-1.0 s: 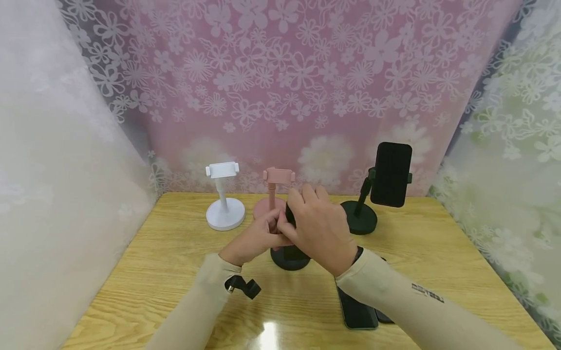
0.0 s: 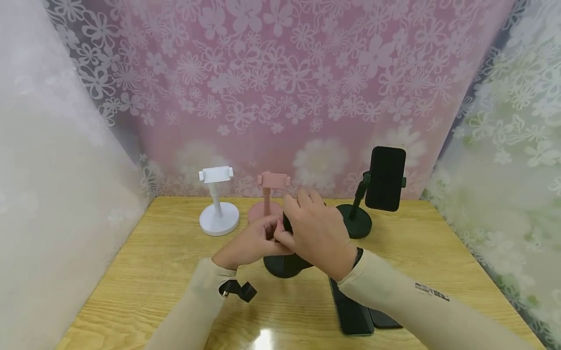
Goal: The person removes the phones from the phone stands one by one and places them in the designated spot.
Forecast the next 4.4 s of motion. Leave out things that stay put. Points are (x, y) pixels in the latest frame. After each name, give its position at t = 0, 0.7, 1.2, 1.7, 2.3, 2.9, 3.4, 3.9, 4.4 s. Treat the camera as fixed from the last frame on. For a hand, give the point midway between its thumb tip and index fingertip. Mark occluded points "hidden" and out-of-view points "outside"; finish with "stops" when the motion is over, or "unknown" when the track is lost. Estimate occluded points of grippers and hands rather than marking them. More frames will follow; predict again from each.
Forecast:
large black smartphone: (296, 240) (295, 245) (295, 246) (297, 244) (300, 241) (301, 254) (313, 303) (318, 306) (310, 311)
black phone stand: (285, 259) (282, 260) (283, 260) (282, 259) (284, 251) (286, 247) (292, 244) stops
left hand: (296, 243) (295, 244) (295, 244) (293, 237) (296, 231) stops
right hand: (296, 218) (297, 220) (294, 223) (296, 221) (300, 217) (309, 233) (315, 277) (311, 279) (288, 285)

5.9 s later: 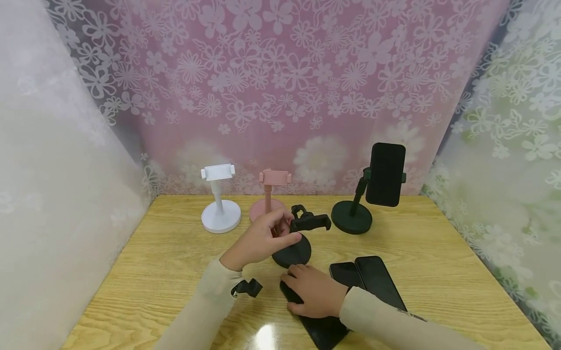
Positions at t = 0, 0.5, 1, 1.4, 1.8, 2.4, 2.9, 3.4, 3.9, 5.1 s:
large black smartphone: (316, 317) (322, 312) (324, 308) (323, 297) stops
black phone stand: (295, 240) (295, 240) (295, 240) (296, 240) (297, 237) (301, 233) (311, 218) (316, 205) (316, 202) (313, 201)
left hand: (304, 229) (301, 231) (298, 232) (304, 228) (305, 225) (304, 223) (314, 200) (320, 193) (320, 187) (280, 240)
right hand: (289, 292) (303, 280) (308, 272) (316, 248) (329, 228) (343, 218) (372, 196) (372, 197) (375, 194) (402, 177)

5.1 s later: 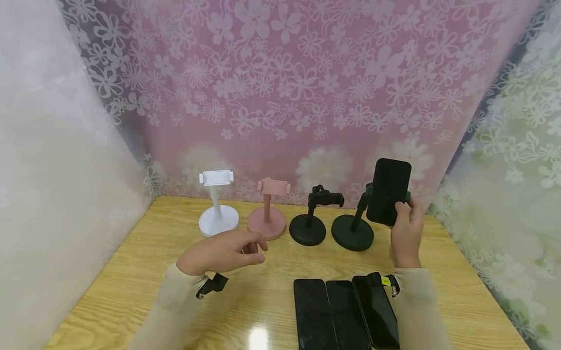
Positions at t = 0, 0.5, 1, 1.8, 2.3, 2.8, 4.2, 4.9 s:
black smartphone with rounded corners: (388, 193) (387, 194) (386, 197) (374, 195) (378, 195) (393, 193) (279, 247) (272, 256)
dark green phone stand: (358, 217) (358, 218) (358, 223) (353, 226) (356, 231) (363, 234) (269, 296) (251, 283)
left hand: (273, 253) (267, 246) (268, 249) (268, 251) (267, 250) (268, 252) (256, 210) (257, 227)
right hand: (406, 196) (401, 199) (397, 206) (381, 213) (387, 212) (401, 210) (292, 257) (282, 263)

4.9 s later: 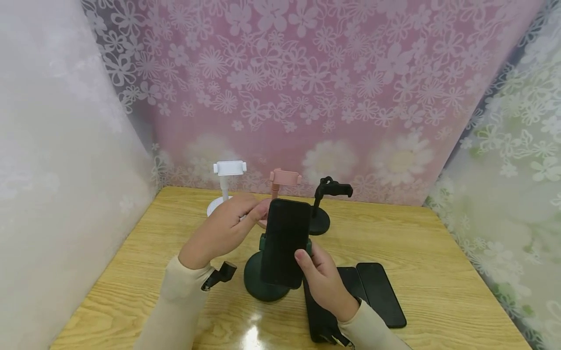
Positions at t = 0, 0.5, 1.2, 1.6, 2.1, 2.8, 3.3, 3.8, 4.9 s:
black smartphone with rounded corners: (286, 243) (285, 243) (294, 243) (292, 242) (294, 242) (295, 242) (295, 241) (290, 245) (300, 254)
left hand: (275, 214) (271, 246) (273, 253) (274, 251) (276, 249) (275, 249) (277, 250) (283, 250) (291, 246)
right hand: (297, 249) (305, 235) (316, 238) (314, 239) (315, 240) (316, 240) (317, 238) (288, 200) (286, 216)

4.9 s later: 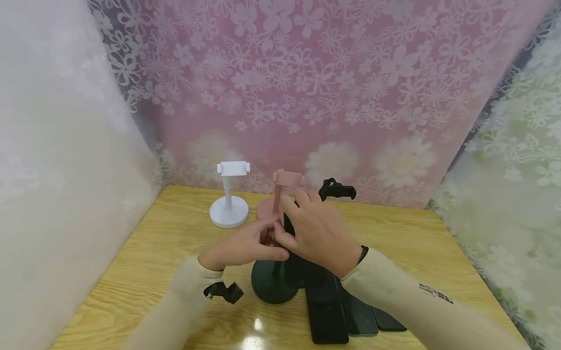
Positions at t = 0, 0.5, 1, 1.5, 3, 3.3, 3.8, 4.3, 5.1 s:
black smartphone with rounded corners: (303, 256) (301, 256) (301, 258) (303, 258) (303, 256) (302, 257) (303, 257) (304, 259) (341, 257)
right hand: (290, 217) (291, 213) (291, 214) (289, 217) (293, 217) (291, 218) (291, 219) (289, 223) (329, 234)

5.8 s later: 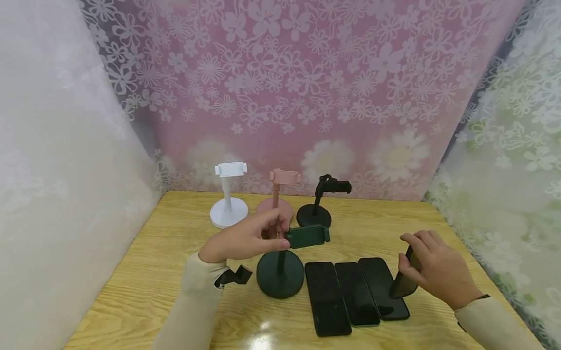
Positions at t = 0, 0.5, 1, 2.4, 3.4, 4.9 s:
black smartphone with rounded corners: (406, 273) (421, 282) (421, 285) (414, 285) (409, 279) (409, 279)
right hand: (407, 245) (409, 254) (403, 254) (393, 260) (389, 219) (324, 229)

